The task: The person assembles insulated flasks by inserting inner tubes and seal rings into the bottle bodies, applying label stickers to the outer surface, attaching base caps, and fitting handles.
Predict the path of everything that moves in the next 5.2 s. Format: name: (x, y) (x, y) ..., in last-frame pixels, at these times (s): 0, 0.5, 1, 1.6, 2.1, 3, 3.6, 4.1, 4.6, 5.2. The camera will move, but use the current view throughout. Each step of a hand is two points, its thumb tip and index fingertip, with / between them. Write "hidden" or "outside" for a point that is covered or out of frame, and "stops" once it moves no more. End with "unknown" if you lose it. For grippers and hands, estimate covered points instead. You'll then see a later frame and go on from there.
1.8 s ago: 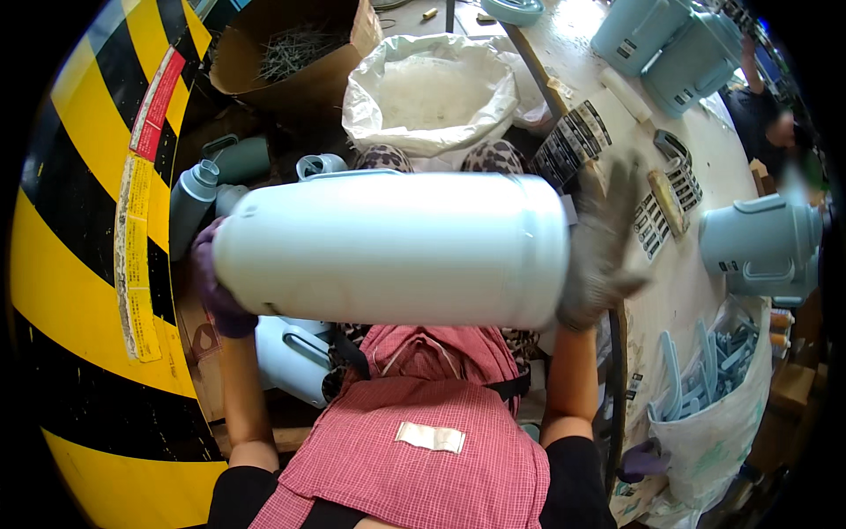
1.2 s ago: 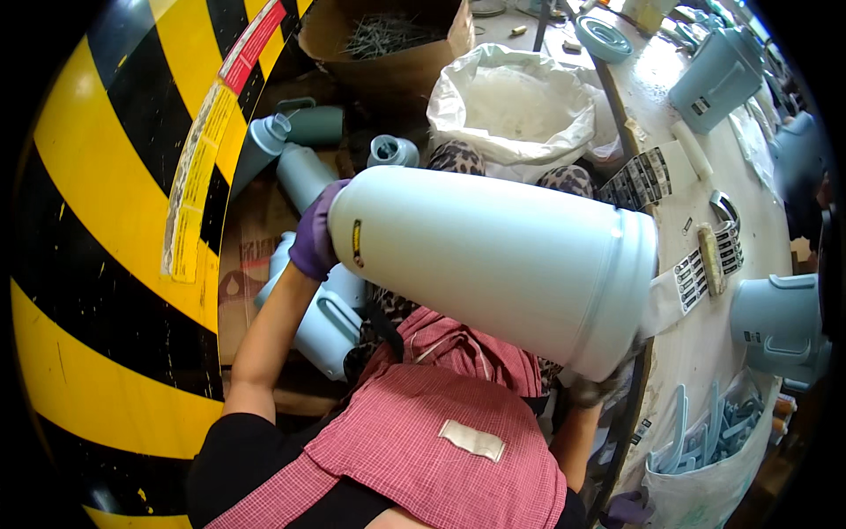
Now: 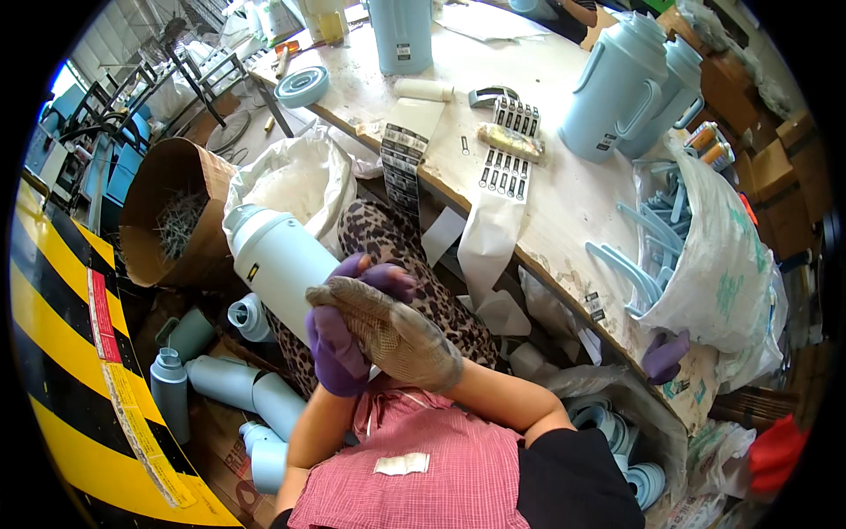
light blue flask body: (284, 268) (284, 268) (284, 268) (284, 268) (304, 293) (277, 362) (305, 371) (365, 409) (404, 399) (308, 370)
light blue round base cap: (379, 353) (368, 356) (368, 356) (368, 356) (378, 371) hidden hidden hidden hidden hidden
light blue curved carrying handle: hidden hidden hidden (628, 224) (646, 114) (222, 226) (238, 274) (265, 285) (292, 274) (177, 230)
left hand: (314, 310)/(361, 269) (263, 311)/(285, 301) (257, 376)/(253, 367) (276, 407)/(269, 410) (248, 202)/(249, 213) (277, 399)/(213, 372) (342, 436)/(257, 394) (288, 396)/(282, 351) (284, 372)/(309, 335) (242, 392)/(230, 356)
right hand: (401, 301)/(337, 275) (454, 362)/(447, 300) (684, 358)/(701, 344) (654, 263)/(655, 263) (685, 191)/(700, 165) (292, 231)/(283, 201) (296, 254)/(287, 241) (360, 285)/(344, 235) (395, 283)/(389, 218) (305, 265)/(288, 219)

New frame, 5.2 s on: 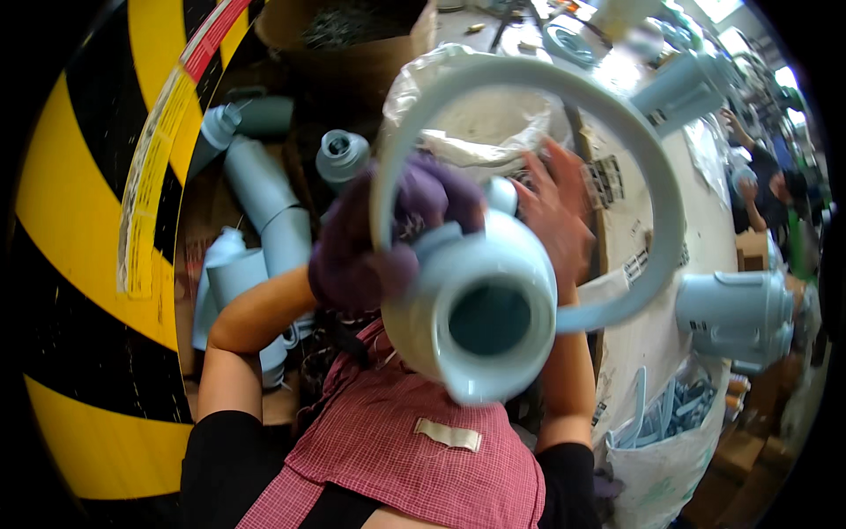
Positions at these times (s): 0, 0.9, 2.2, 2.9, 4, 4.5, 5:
light blue flask body: (473, 304) (441, 197) (479, 182) (468, 27) (590, 18) (600, 14) (596, 14)
light blue round base cap: hidden (475, 302) (515, 277) (529, 123) (555, 55) (562, 55) (566, 43)
light blue curved carrying handle: (542, 74) (468, 285) (499, 251) (493, 117) (564, 30) (567, 27) (574, 18)
assembled light blue flask: (734, 307) (730, 303) (755, 214) (755, 214) hidden hidden hidden
assembled light blue flask: (681, 93) (681, 93) (681, 93) (724, 162) (738, 209) stops
light blue round base cap: (571, 42) (571, 42) (571, 42) (571, 42) (618, 90) (615, 97) (612, 95)
left hand: (410, 276)/(427, 225) (408, 108)/(417, 63) (435, 76)/(436, 58) outside outside outside (360, 126)/(360, 119)
right hand: (522, 206)/(544, 157) (691, 300)/(710, 324) (699, 195)/(716, 200) (716, 177)/(715, 177) (610, 111)/(612, 91) (609, 122)/(609, 96) (522, 184)/(514, 168)

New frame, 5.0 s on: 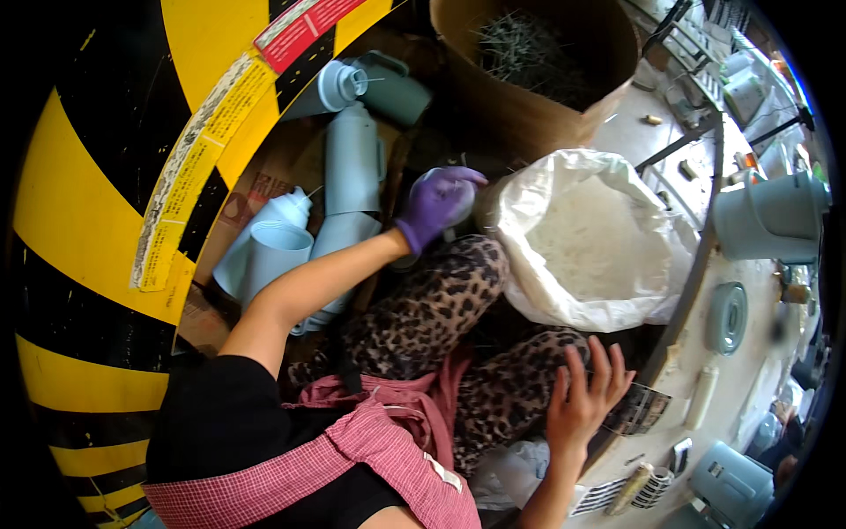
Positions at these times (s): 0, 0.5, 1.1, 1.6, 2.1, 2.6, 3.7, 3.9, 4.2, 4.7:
light blue flask body: (341, 249) (341, 249) (329, 267) (198, 339) outside outside (478, 17) (492, 261) (517, 443) (499, 461)
thin light blue plastic sprue: hidden hidden hidden (327, 288) (242, 264) (399, 503) hidden hidden hidden hidden
left hand: (469, 192)/(474, 183) (375, 225)/(377, 191) (380, 236)/(384, 218) (320, 330)/(307, 319) (272, 386)/(351, 241) (381, 458)/(476, 444) (437, 78)/outside (353, 250)/(325, 166) (395, 420)/(426, 344) (426, 469)/(506, 404)
right hand: (572, 371)/(577, 352) (501, 374)/(502, 363) (476, 380)/(477, 367) (365, 320)/(375, 311) (536, 429)/(541, 414) (383, 481)/(413, 463) (608, 280)/(609, 274) (595, 245)/(598, 239) (592, 243)/(596, 242) (622, 267)/(621, 269)

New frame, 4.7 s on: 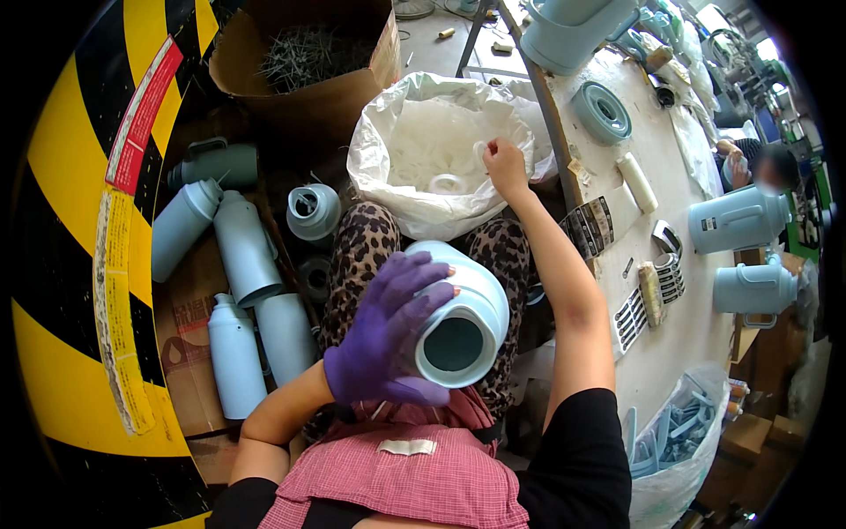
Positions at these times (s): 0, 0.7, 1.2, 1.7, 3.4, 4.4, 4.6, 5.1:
light blue flask body: (453, 311) (437, 325) (438, 316) (445, 313) (432, 283) (437, 288) (415, 272) (421, 305)
translucent white seal ring: (481, 155) (473, 314) (447, 301) (450, 293) hidden hidden hidden hidden
black and pink rectangular sticker: hidden hidden hidden hidden (521, 333) (430, 358) (409, 347) hidden
left hand: (446, 399)/(448, 290) (451, 371)/(430, 340) (460, 370)/(426, 312) (450, 346)/(427, 306) (431, 396)/(424, 326) (388, 286)/(403, 262) (399, 156)/(410, 144) (442, 178)/(454, 171)
right hand: (485, 149)/(487, 151) (475, 328)/(464, 298) (463, 350)/(468, 327) (467, 321)/(472, 313) (539, 332)/(550, 314) (639, 321)/(640, 312) (620, 306)/(629, 295) (624, 302)/(627, 298)

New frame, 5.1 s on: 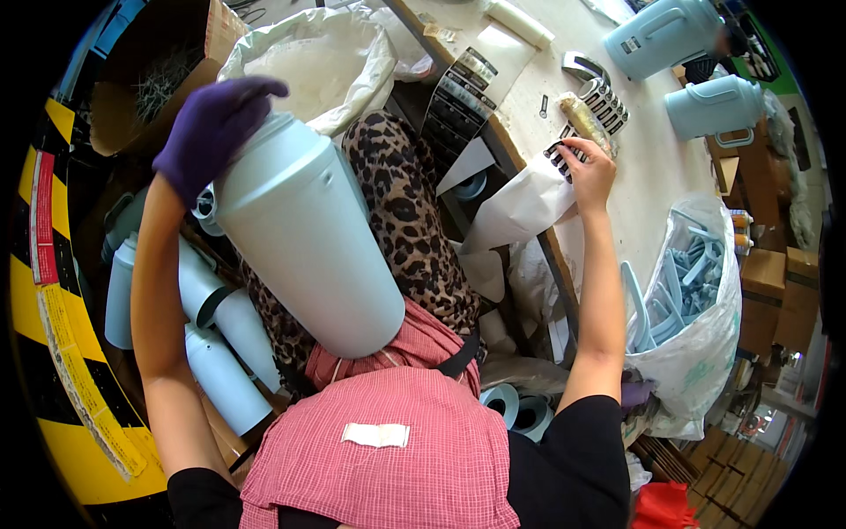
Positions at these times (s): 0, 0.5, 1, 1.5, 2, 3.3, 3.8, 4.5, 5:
light blue flask body: (307, 235) (241, 220) (211, 205) (230, 189) (335, 228) (450, 303) (354, 334) (277, 253) (266, 255)
narrow black label sticker: (559, 159) (391, 214) (312, 163) (319, 160) (290, 166) (283, 306) hidden hidden hidden
light blue round base cap: hidden hidden hidden hidden hidden (616, 292) (528, 250) (394, 304) (385, 244)
light blue curved carrying handle: hidden hidden hidden hidden hidden hidden hidden (676, 254) (708, 206)
left hand: (262, 105)/(277, 93) (242, 137)/(260, 126) (295, 169)/(283, 171) (296, 165)/(277, 172) (291, 153)/(284, 117) (260, 247)/(278, 229) (183, 362)/(124, 317) (92, 215)/(116, 134) (143, 321)/(100, 233)
right hand: (562, 149)/(564, 144) (413, 227)/(421, 213) (326, 163)/(333, 161) (331, 158)/(338, 154) (449, 199)/(443, 184) (563, 410)/(598, 330) (522, 207)/(481, 204) (672, 283)/(665, 265) (719, 242)/(731, 228)

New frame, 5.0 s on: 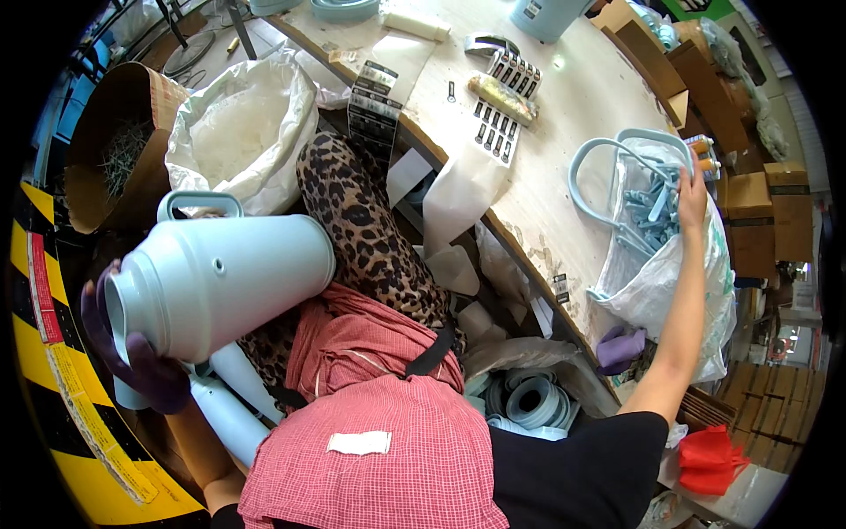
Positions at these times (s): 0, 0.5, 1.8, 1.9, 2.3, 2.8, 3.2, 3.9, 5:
light blue flask body: (222, 280) (268, 338) (135, 426) (133, 422) (193, 397) (327, 61) (612, 41) outside outside
light blue round base cap: (322, 251) hidden hidden hidden hidden (311, 240) (563, 81) (405, 52) (405, 52)
light blue curved carrying handle: (654, 136) (361, 51) (247, 209) (240, 216) (187, 204) (327, 203) hidden hidden hidden
light blue flask body: (239, 369) (239, 369) (239, 369) (239, 369) (239, 369) (239, 369) (253, 379) (157, 278) (244, 332)
left hand: (127, 338)/(91, 280) (318, 417)/(205, 375) (237, 316)/(245, 294) (234, 319)/(244, 298) (232, 388)/(212, 336) (203, 257)/(191, 237) (239, 346)/(223, 342) (237, 333)/(241, 318) (287, 385)/(185, 241)
right hand: (676, 168)/(686, 151) (405, 159)/(435, 92) (366, 229)/(367, 170) (361, 229)/(360, 169) (415, 283)/(322, 165) (465, 106)/(446, 90) (648, 85)/(647, 84) (267, 285)/(226, 280) (272, 366)/(259, 320)

